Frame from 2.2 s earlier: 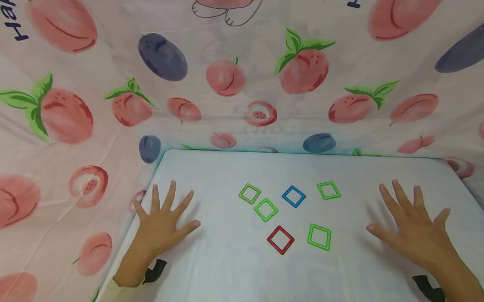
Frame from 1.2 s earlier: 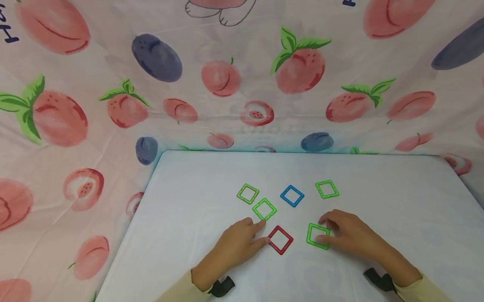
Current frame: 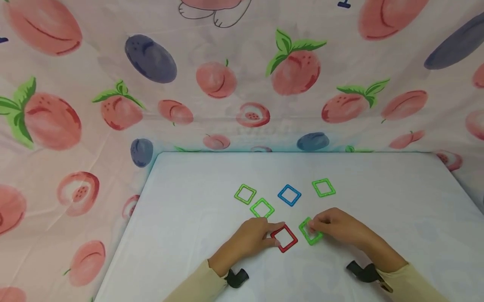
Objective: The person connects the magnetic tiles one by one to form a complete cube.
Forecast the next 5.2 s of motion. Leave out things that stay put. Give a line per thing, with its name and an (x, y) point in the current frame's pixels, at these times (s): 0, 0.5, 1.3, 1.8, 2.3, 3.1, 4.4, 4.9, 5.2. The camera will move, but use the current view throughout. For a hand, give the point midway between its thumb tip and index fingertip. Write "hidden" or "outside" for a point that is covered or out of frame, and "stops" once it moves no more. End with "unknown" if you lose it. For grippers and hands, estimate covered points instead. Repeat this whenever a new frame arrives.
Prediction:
blue square magnetic tile: (289, 195) (289, 195) (289, 195) (289, 195) (289, 195) (288, 197) (297, 211) (294, 226) (294, 226)
green square magnetic tile: (311, 231) (294, 230) (292, 230) (286, 227) (280, 228) stops
left hand: (284, 234) (283, 235) (283, 236) (278, 227) (274, 230) (278, 232) stops
right hand: (310, 229) (291, 229) (295, 235) (292, 230) (286, 225) (291, 204) (302, 219) (296, 224) (295, 226)

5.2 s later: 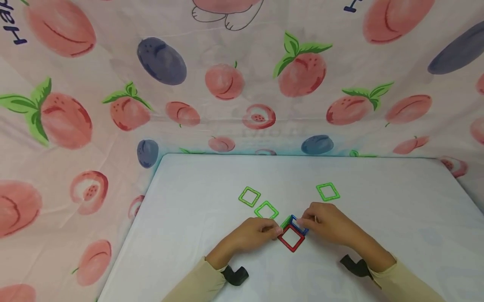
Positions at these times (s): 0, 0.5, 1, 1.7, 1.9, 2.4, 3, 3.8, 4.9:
blue square magnetic tile: (299, 225) (294, 223) (288, 222) stops
green square magnetic tile: (284, 226) (283, 230) (281, 237) stops
green square magnetic tile: (327, 192) (327, 192) (327, 192) (327, 192) (327, 192) (328, 192) (328, 198) (312, 218) (302, 230)
left hand: (281, 233) (281, 229) (284, 223) (281, 229) stops
right hand: (300, 225) (299, 225) (291, 222) (311, 208) (320, 203) (330, 200) (330, 209) (314, 224) (302, 234)

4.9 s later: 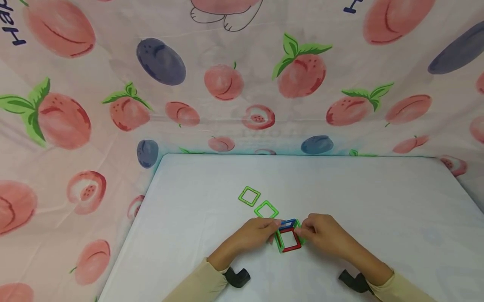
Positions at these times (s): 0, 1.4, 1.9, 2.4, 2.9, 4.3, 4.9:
red square magnetic tile: (290, 240) (294, 241) (294, 240) (295, 239) (294, 231) stops
green square magnetic tile: (279, 241) (292, 249) (292, 249) (294, 247) (297, 239) stops
green square magnetic tile: (300, 232) (294, 226) (295, 225) (295, 223) (291, 217) stops
green square magnetic tile: (266, 211) (266, 211) (269, 211) (303, 206) (316, 211) (306, 228) (306, 227)
left hand: (277, 230) (290, 227) (290, 225) (290, 224) (287, 217) (287, 222) (288, 221)
right hand: (300, 235) (295, 209) (279, 210) (305, 215) (317, 221) (304, 221) (301, 215)

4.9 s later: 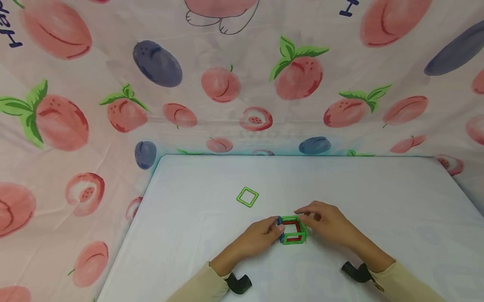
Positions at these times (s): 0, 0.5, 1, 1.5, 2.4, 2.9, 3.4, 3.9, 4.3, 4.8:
lime green square magnetic tile: (247, 197) (247, 197) (247, 197) (246, 198) (304, 199) (292, 224) stops
left hand: (285, 222) (283, 220) (282, 220) (281, 221) (282, 220) (282, 219) (279, 224) (286, 235) stops
right hand: (298, 215) (296, 214) (290, 207) (259, 200) (307, 209) (300, 236) (300, 220) (296, 236) (296, 235) (300, 221)

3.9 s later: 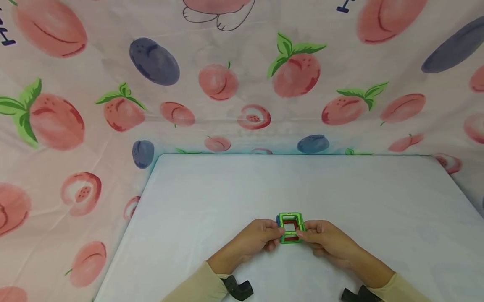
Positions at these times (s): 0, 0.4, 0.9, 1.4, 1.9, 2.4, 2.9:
right hand: (295, 234) (295, 233) (299, 219) (290, 218) (299, 214) (300, 226) (298, 224)

